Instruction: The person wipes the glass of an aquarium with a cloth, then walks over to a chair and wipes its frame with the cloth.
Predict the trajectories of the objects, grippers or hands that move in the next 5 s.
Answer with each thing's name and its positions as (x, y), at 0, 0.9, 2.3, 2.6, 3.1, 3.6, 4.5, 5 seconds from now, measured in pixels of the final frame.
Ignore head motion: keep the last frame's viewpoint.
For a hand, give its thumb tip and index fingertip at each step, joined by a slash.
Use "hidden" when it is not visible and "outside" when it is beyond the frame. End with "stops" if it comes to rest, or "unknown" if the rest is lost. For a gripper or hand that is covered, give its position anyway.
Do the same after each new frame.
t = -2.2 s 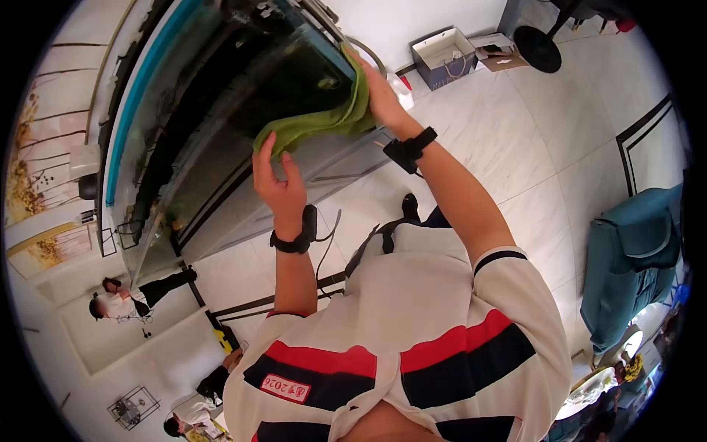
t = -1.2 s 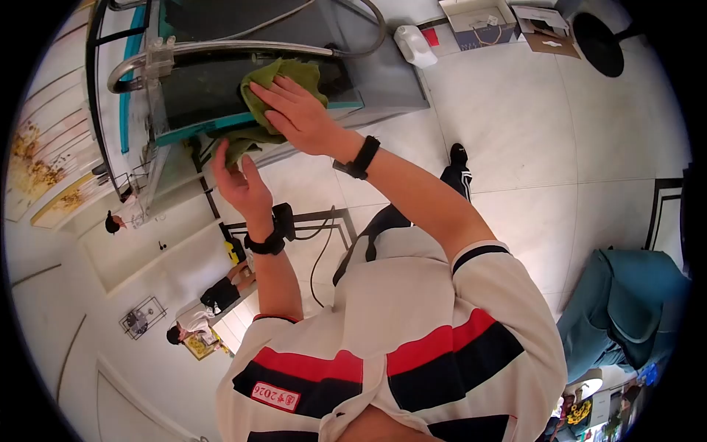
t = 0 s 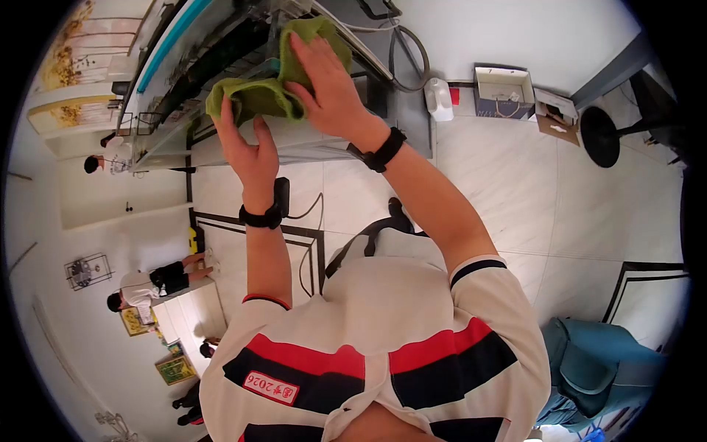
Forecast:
green cloth: (283, 93) (251, 90) (216, 134) (193, 143) (233, 124) (248, 130) (180, 144) (169, 155)
left hand: (255, 116)/(225, 96) (247, 106)/(237, 82) (199, 128)/(183, 117) (185, 139)/(167, 130) (231, 142)/(202, 133) (245, 128)/(210, 114) (185, 144)/(163, 145) (174, 157)/(159, 156)
right hand: (287, 90)/(293, 37) (264, 95)/(251, 61) (221, 113)/(208, 99) (195, 140)/(175, 129) (251, 115)/(234, 90) (268, 115)/(253, 90) (189, 148)/(173, 137) (175, 160)/(163, 154)

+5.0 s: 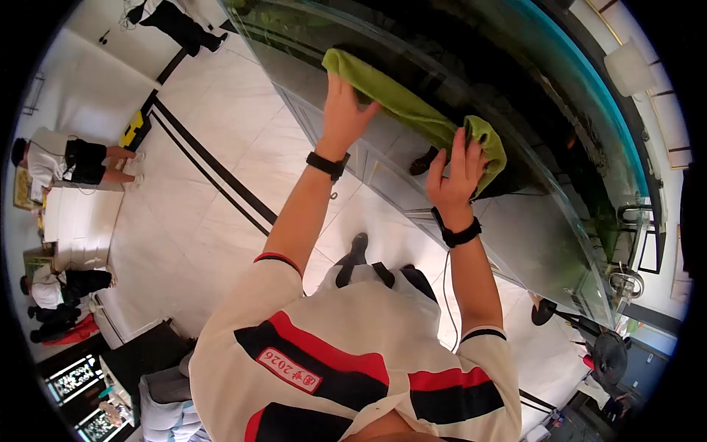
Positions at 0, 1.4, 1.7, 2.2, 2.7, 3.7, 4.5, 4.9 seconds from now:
green cloth: (418, 114) (357, 72) (306, 52) (346, 98) (435, 150) (485, 171) (438, 182) (439, 171)
left hand: (376, 100)/(357, 63) (326, 41)/(315, 21) (276, 31)/(277, 22) (325, 95)/(318, 83) (392, 136)/(388, 115) (421, 108)/(420, 93) (400, 170)/(404, 163) (413, 120)/(417, 110)
right hand: (441, 153)/(456, 129) (396, 119)/(399, 89) (348, 103)/(334, 77) (368, 123)/(360, 101) (475, 190)/(480, 174) (511, 207)/(528, 205) (457, 193)/(466, 187) (471, 192)/(479, 186)

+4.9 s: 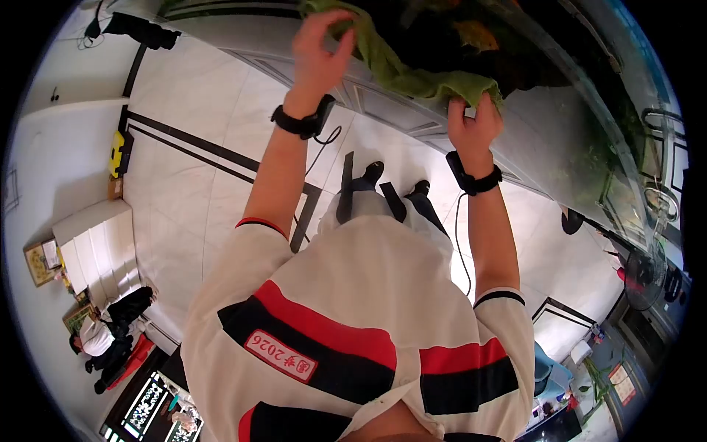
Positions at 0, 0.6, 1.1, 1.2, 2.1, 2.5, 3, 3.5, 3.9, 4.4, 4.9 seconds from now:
green cloth: (403, 77) (402, 84) (405, 76) (413, 85) (535, 183) (522, 175) (445, 113) (363, 87) (340, 89) (390, 63) (424, 78)
left hand: (348, 26)/(347, 14) (352, 68)/(353, 56) (346, 35)/(345, 20) (353, 57)/(354, 43) (498, 140)/(507, 126) (484, 132)/(486, 119) (389, 125)/(383, 117) (317, 104)/(309, 93) (292, 90)/(274, 73) (359, 46)/(318, 17) (413, 85)/(415, 44)
right hand: (455, 95)/(464, 86) (437, 93)/(445, 86) (458, 91)/(465, 86) (454, 94)/(462, 90) (567, 199)/(575, 195) (552, 189)/(560, 181) (475, 122)/(482, 98) (392, 95)/(396, 78) (397, 99)/(398, 86) (462, 108)/(471, 95) (465, 105)/(481, 92)

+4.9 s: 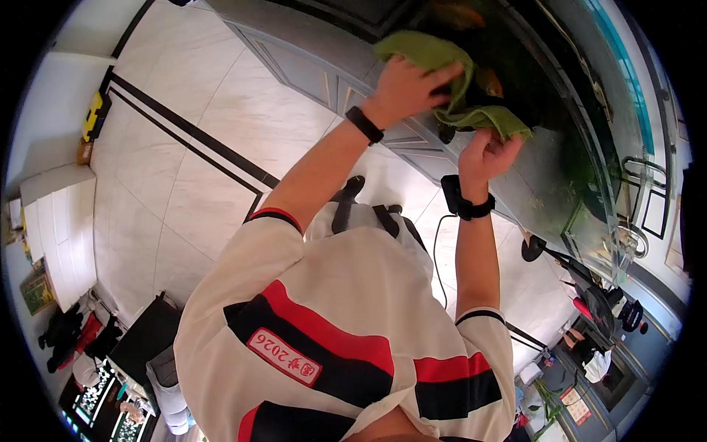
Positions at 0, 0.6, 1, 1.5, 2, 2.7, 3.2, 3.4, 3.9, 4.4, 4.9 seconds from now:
green cloth: (455, 94) (405, 87) (483, 118) (533, 198) (533, 195) (456, 127) (530, 205) (536, 218) (525, 185) (463, 110) (522, 193)
left hand: (439, 98)/(457, 64) (385, 81)/(348, 43) (475, 114)/(452, 55) (516, 207)/(544, 190) (490, 176)/(511, 150) (412, 109)/(430, 95) (500, 178)/(517, 174) (510, 193)/(529, 188) (460, 143)/(487, 126) (397, 97)/(412, 62) (472, 171)/(503, 156)
right hand: (485, 125)/(501, 116) (447, 106)/(455, 97) (508, 145)/(524, 136) (552, 221)/(558, 221) (547, 218)/(553, 221) (461, 152)/(473, 145) (539, 222)/(555, 232) (547, 229)/(560, 237) (542, 200)/(554, 202) (461, 122)/(479, 112) (535, 205)/(553, 211)

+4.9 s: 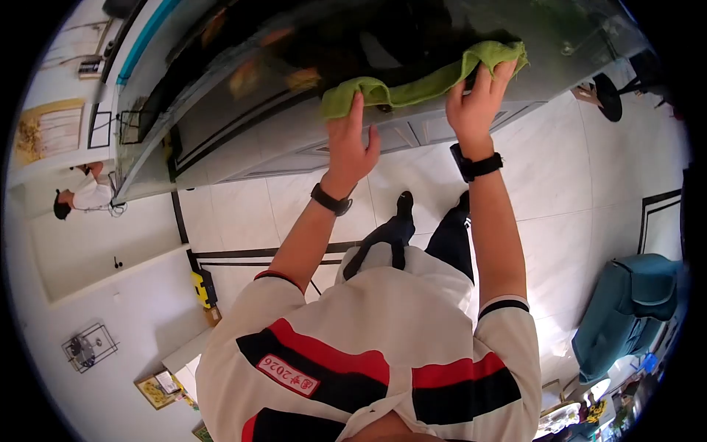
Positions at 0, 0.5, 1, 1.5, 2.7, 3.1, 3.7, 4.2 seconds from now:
green cloth: (425, 86) (516, 74) (497, 88) (513, 86) (348, 130) (351, 123) (392, 114) (406, 93)
left hand: (372, 127)/(359, 92) (454, 101)/(455, 64) (462, 99)/(470, 69) (470, 92)/(479, 64) (289, 150)/(291, 136) (287, 148)/(287, 133) (318, 137)/(321, 123) (332, 135)/(335, 120)
right hand: (461, 74)/(477, 54) (537, 60)/(567, 49) (509, 91)/(528, 86) (530, 84)/(545, 88) (375, 125)/(393, 114) (378, 120)/(399, 112) (422, 109)/(440, 102) (410, 100)/(429, 81)

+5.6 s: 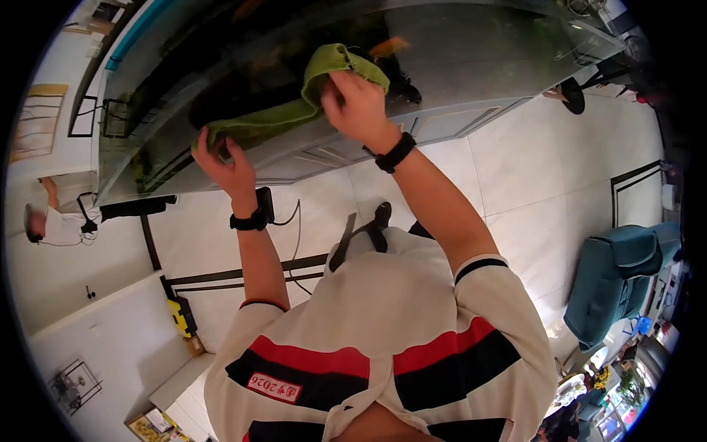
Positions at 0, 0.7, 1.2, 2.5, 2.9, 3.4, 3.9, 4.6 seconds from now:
green cloth: (303, 104) (407, 90) (407, 104) (438, 87) (390, 128) (365, 116) (367, 126) (368, 123)
left hand: (228, 140)/(207, 127) (335, 111)/(340, 93) (350, 117)/(356, 100) (397, 116)/(405, 104) (348, 138)/(351, 125) (315, 144)/(317, 130) (315, 148)/(318, 132) (292, 147)/(295, 131)
right hand: (327, 88)/(326, 72) (448, 85)/(456, 77) (429, 108)/(446, 94) (436, 93)/(457, 75) (402, 129)/(418, 114) (370, 119)/(384, 102) (372, 122)/(390, 103) (400, 112)/(422, 98)

